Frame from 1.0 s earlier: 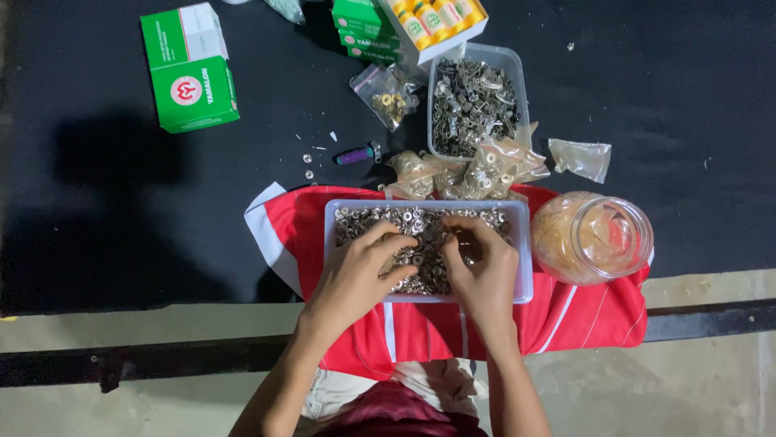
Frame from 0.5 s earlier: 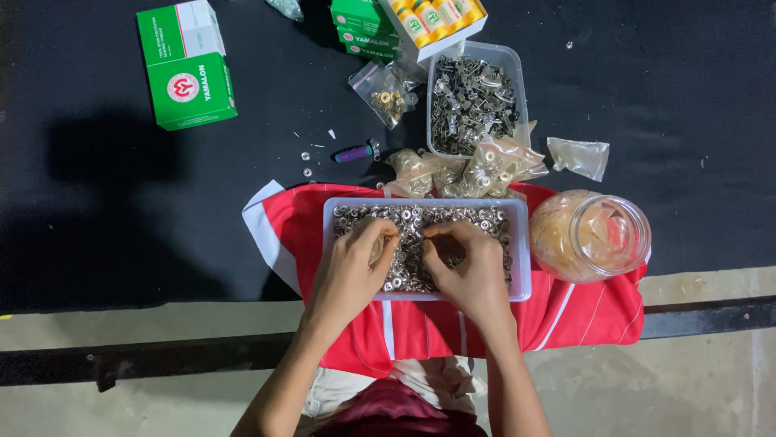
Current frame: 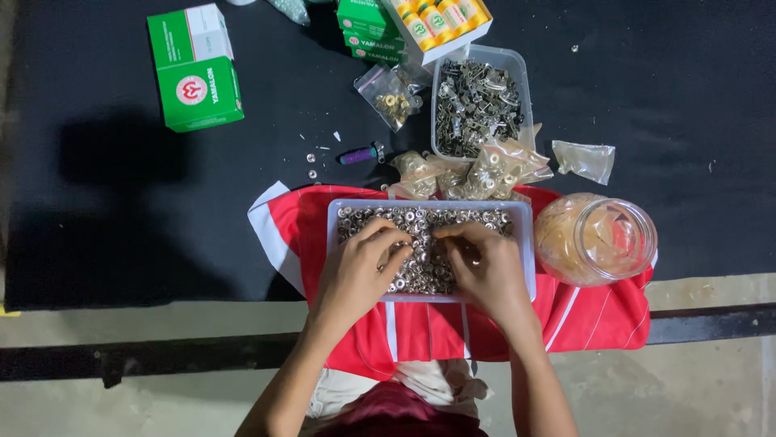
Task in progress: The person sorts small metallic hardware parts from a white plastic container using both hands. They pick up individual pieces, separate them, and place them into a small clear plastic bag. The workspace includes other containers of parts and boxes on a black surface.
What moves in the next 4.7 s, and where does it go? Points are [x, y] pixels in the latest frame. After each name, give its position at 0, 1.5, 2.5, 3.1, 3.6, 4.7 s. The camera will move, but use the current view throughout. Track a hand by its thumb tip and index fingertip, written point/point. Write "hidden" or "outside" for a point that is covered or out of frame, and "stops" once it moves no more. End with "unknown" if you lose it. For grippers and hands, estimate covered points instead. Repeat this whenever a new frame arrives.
left hand: [409, 252]/[411, 244] [408, 248]/[388, 224] [408, 254]/[407, 226] [416, 268]/[423, 253] [406, 260]/[417, 258] [402, 267]/[410, 228]
right hand: [447, 245]/[436, 237] [439, 249]/[444, 236] [446, 263]/[448, 245] [438, 252]/[433, 251] [431, 266]/[426, 246] [414, 284]/[412, 275]

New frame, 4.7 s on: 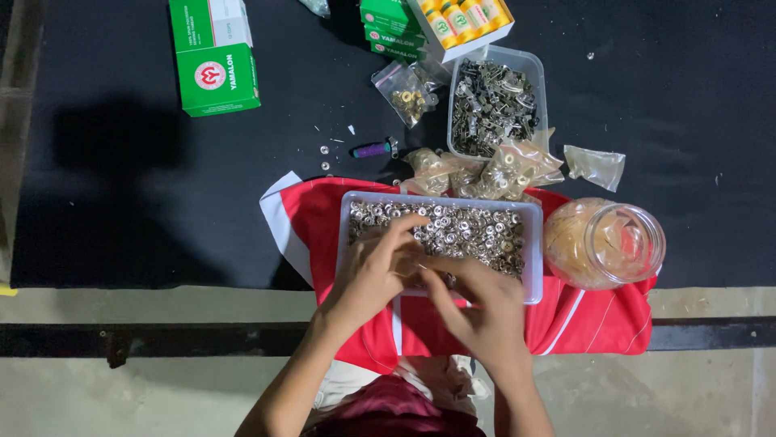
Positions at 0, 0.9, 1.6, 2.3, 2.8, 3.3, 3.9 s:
small clear plastic bag of metal parts: hidden [437, 243] [421, 233] [392, 227] [400, 210] [400, 210] [394, 212]
left hand: [412, 261]/[422, 222] [448, 255]/[442, 180] [418, 256]/[407, 238] [419, 244]/[396, 215] [408, 228]/[387, 211] [407, 229]/[412, 216] [402, 227]/[406, 219]
right hand: [427, 276]/[425, 267] [487, 255]/[487, 222] [467, 249]/[474, 239] [463, 252]/[461, 231] [455, 240]/[458, 213] [423, 258]/[443, 221] [428, 250]/[435, 215]

